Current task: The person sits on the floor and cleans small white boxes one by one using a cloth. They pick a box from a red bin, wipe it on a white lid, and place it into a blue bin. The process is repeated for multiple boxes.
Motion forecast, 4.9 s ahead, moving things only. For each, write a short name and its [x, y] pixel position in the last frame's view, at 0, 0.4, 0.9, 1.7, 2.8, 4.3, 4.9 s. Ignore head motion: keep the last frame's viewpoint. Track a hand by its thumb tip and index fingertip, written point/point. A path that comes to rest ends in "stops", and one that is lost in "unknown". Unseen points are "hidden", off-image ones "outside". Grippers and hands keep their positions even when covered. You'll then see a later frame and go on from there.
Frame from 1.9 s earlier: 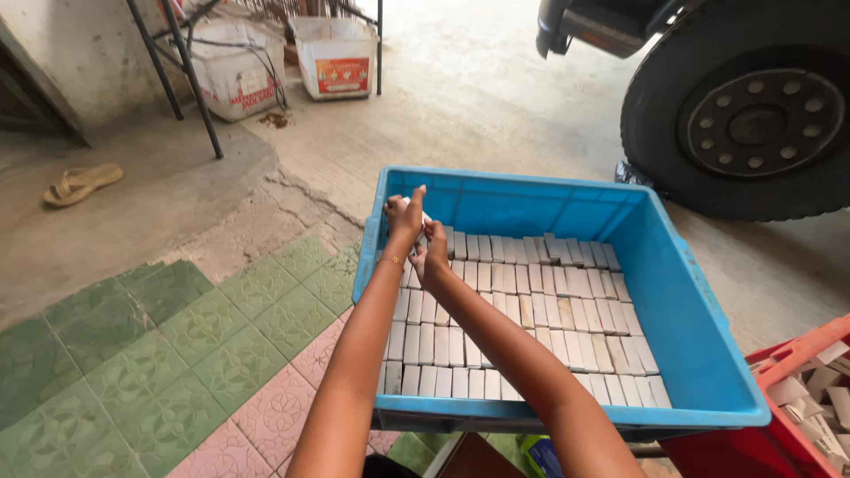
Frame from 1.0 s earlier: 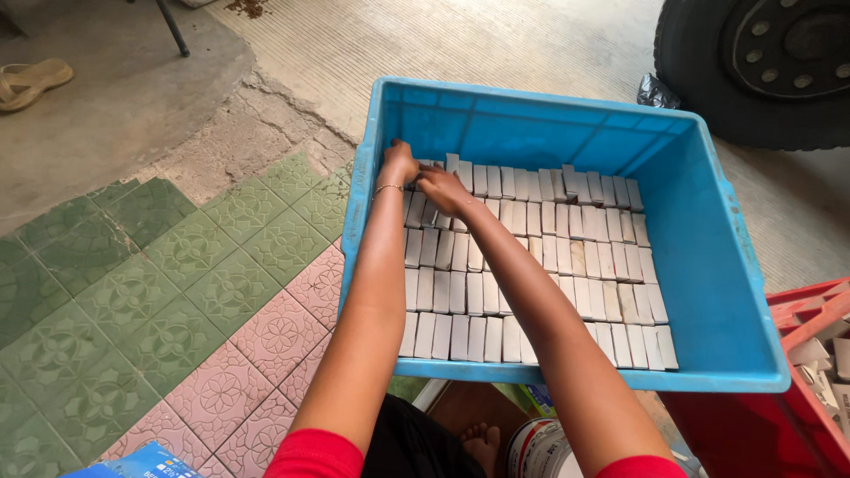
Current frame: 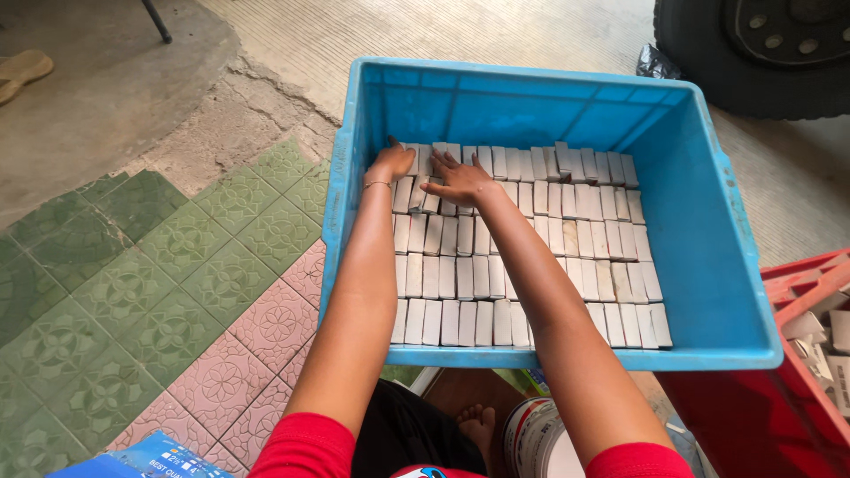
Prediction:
left hand: [424, 152]/[391, 141] [429, 142]/[397, 143] [437, 136]/[401, 142] [752, 328]/[693, 251] outside outside outside
right hand: [406, 192]/[419, 159] [409, 188]/[421, 159] [430, 201]/[442, 165] [736, 335]/[717, 310] outside outside outside

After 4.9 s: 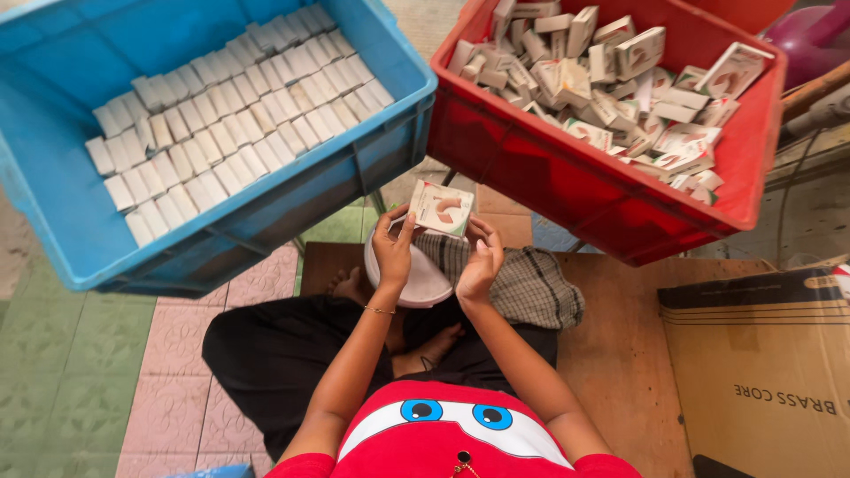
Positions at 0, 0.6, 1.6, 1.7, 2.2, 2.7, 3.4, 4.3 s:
small white printed carton: [441, 208] [402, 236] [402, 247] [402, 246] [401, 249] [400, 251] [405, 236] [399, 243]
left hand: [413, 217]/[409, 207] [377, 236]/[370, 209] [376, 236]/[383, 222] [379, 237]/[384, 223] [381, 243]/[387, 232] [376, 247]/[386, 234] [429, 271]/[383, 224] [422, 277]/[374, 220]
right hand: [480, 246]/[475, 218] [403, 269]/[429, 222] [405, 278]/[428, 230] [404, 278]/[427, 231] [406, 281]/[429, 237] [404, 285]/[429, 242] [398, 262]/[430, 231] [445, 248]/[442, 224]

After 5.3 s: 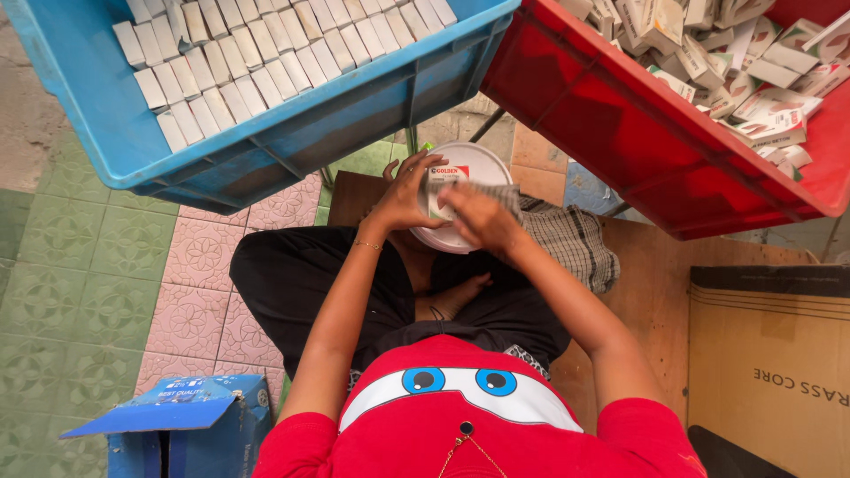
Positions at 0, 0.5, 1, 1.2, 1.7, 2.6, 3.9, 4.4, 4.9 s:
right hand: [453, 228]/[440, 197] [442, 242]/[429, 211] [438, 224]/[430, 191] [442, 237]/[430, 201] [437, 221]/[436, 185] [432, 227]/[443, 181] [442, 250]/[455, 200] [421, 253]/[434, 203] [437, 224]/[453, 183]

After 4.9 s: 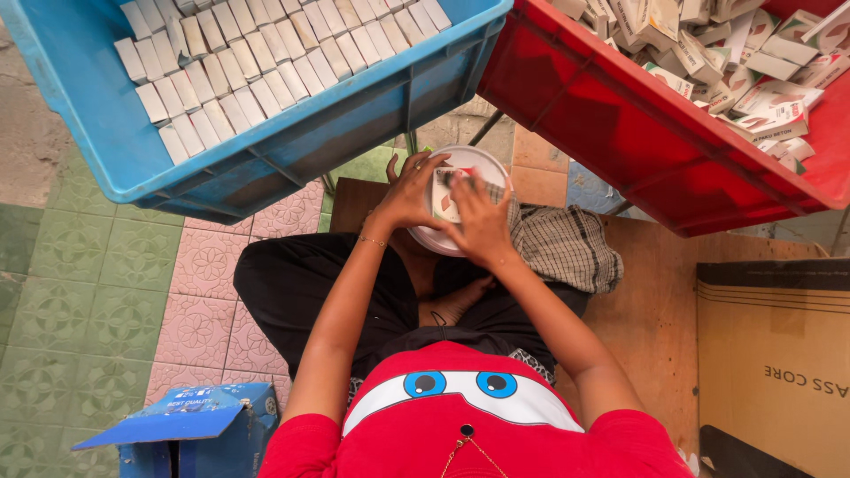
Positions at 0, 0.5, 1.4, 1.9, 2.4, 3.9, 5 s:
right hand: [437, 228]/[451, 187] [443, 228]/[454, 185] [460, 234]/[457, 200] [450, 249]/[441, 216] [436, 227]/[440, 188] [442, 232]/[442, 197] [462, 232]/[456, 202]

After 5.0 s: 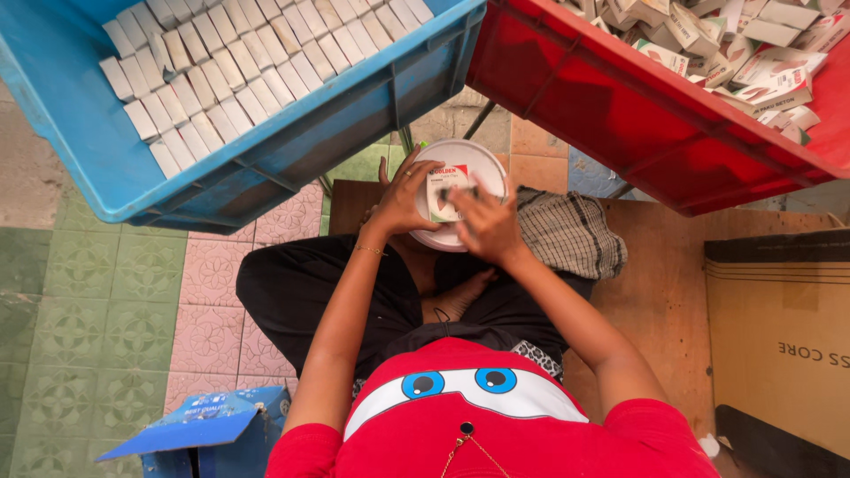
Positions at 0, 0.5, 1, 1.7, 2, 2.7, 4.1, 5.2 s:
small white printed carton: [448, 193] [445, 188] [449, 191] [463, 184] [452, 186] [450, 195] [446, 193] [440, 196]
left hand: [442, 237]/[446, 171] [439, 236]/[446, 171] [441, 243]/[445, 171] [466, 236]/[465, 167] [456, 237]/[454, 167] [453, 239]/[450, 167] [450, 234]/[449, 164] [436, 235]/[430, 171]
right hand: [455, 228]/[447, 199] [428, 246]/[423, 209] [485, 229]/[475, 221] [468, 231]/[458, 220] [462, 255]/[441, 225] [462, 211]/[442, 184] [451, 215]/[433, 176] [430, 218]/[443, 171]

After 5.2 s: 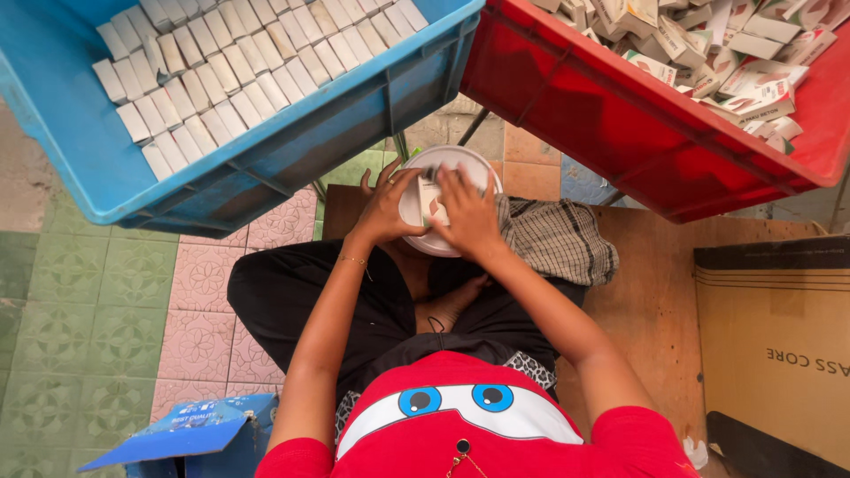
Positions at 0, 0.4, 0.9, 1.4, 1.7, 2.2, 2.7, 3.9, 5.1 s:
small white printed carton: [434, 202] [434, 197] [440, 196] [438, 190] [438, 188] [440, 194] [436, 196] [451, 195] [441, 198]
left hand: [431, 240]/[425, 177] [429, 243]/[426, 178] [429, 240]/[425, 177] [427, 239]/[425, 177] [428, 238]/[425, 176] [429, 240]/[424, 176] [429, 240]/[424, 176] [456, 243]/[454, 170] [447, 245]/[444, 170]
right hand: [425, 223]/[438, 178] [421, 221]/[442, 175] [434, 249]/[440, 201] [409, 245]/[424, 200] [408, 244]/[419, 202] [433, 259]/[438, 216] [436, 213]/[447, 175] [458, 235]/[445, 193] [450, 234]/[436, 195]

